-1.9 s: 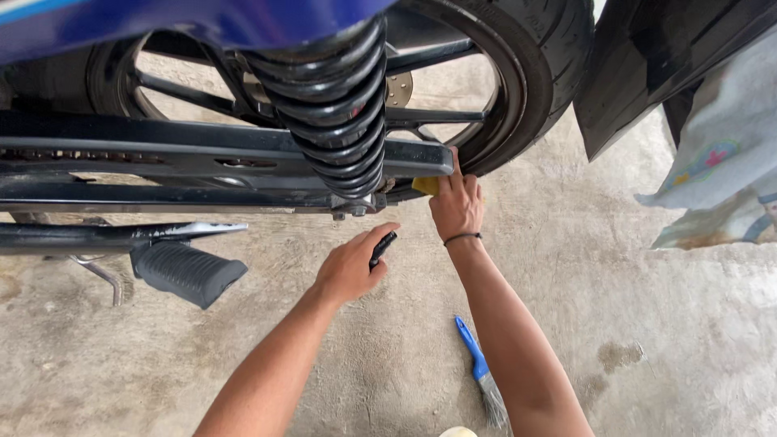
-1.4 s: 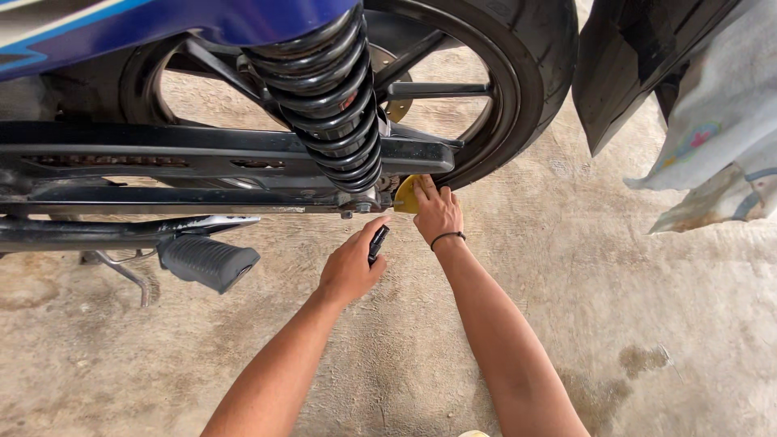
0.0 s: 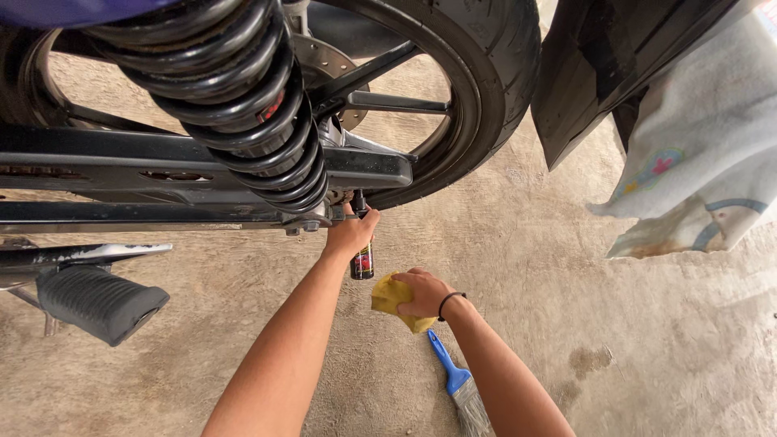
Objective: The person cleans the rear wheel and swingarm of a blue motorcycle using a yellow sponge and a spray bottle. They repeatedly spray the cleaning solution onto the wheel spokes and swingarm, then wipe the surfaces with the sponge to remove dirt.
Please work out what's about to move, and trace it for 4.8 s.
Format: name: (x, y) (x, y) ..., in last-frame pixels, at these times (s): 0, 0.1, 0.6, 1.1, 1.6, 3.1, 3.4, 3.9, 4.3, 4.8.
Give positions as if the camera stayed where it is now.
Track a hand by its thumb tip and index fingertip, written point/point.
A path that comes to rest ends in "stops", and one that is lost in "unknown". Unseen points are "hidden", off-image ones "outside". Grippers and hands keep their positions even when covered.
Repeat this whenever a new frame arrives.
yellow sponge: (398, 300) (399, 296) (369, 199) (364, 199) (359, 198) (359, 257) (381, 202) (395, 203) (425, 184) (426, 167)
black spray bottle: (362, 250) (354, 254) (287, 284) (259, 295) (271, 292) (281, 285) (293, 279) (306, 272) (316, 273) (333, 273)
left hand: (374, 215)/(357, 209) (372, 222)/(368, 221) (311, 251)/(294, 225) (283, 264)/(270, 223) (300, 265)/(288, 223) (307, 270)/(298, 225) (314, 271)/(309, 230) (318, 278)/(321, 230) (326, 284)/(334, 234) (334, 290)/(349, 243)
right hand: (401, 312)/(393, 277) (401, 307)/(392, 272) (358, 231)/(353, 217) (355, 209)/(355, 197) (343, 225)/(338, 214) (353, 263)/(352, 255) (382, 221)/(375, 199) (399, 210)/(389, 194) (417, 200)/(412, 190) (421, 192)/(411, 174)

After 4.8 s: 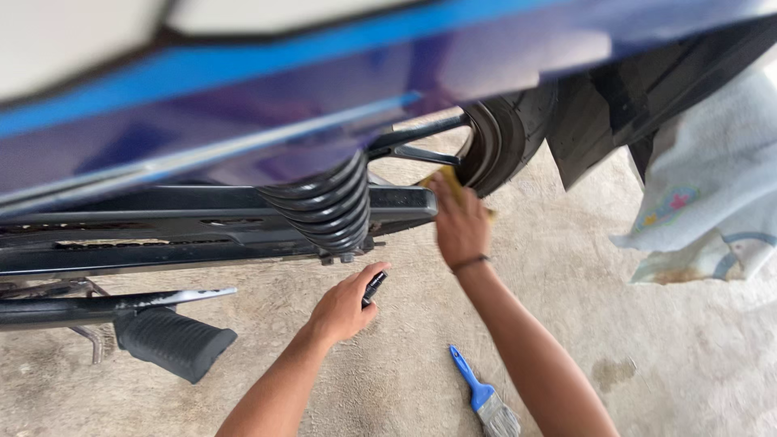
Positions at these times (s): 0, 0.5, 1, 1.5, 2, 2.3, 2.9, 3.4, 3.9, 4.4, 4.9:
yellow sponge: (453, 189) (428, 225) (407, 235) (410, 230) (449, 219) (344, 264) (477, 174) (456, 213) (426, 232) (467, 188) (462, 192)
black spray bottle: (370, 291) (372, 295) (375, 302) (360, 294) (348, 292) (348, 303) (397, 295) (383, 309) (403, 325) (404, 321) (406, 316)
left hand: (372, 307)/(385, 262) (374, 309)/(392, 265) (373, 319)/(391, 273) (373, 299)/(377, 252) (358, 301)/(357, 257) (353, 315)/(355, 272) (400, 312)/(411, 263) (381, 325)/(397, 278) (396, 344)/(422, 298) (401, 338)/(422, 291) (406, 335)/(422, 286)
right hand: (448, 212)/(439, 195) (420, 232)/(415, 211) (412, 253)/(398, 233) (414, 247)/(404, 226) (436, 232)/(445, 215) (360, 272)/(363, 253) (474, 198)/(476, 177) (464, 226)/(452, 212) (435, 251)/(425, 226) (474, 189)/(473, 169) (459, 217)/(466, 189)

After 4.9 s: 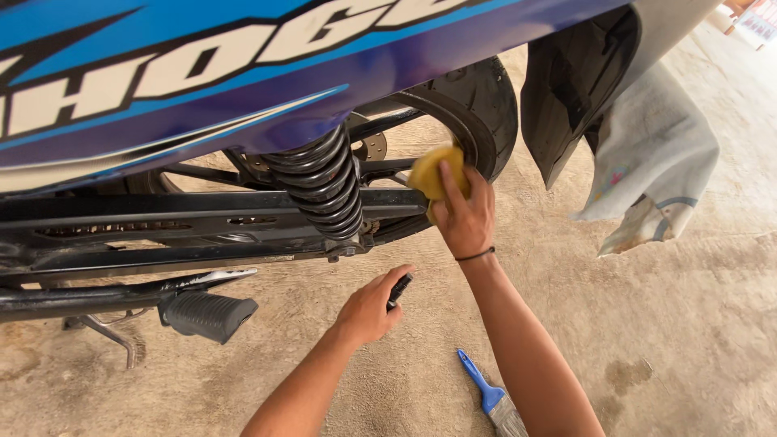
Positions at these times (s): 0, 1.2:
yellow sponge: (437, 176) (466, 245)
black spray bottle: (397, 291) (409, 306)
left hand: (398, 308)/(410, 264) (410, 322)/(425, 281)
right hand: (438, 200)/(439, 172) (473, 261)/(467, 242)

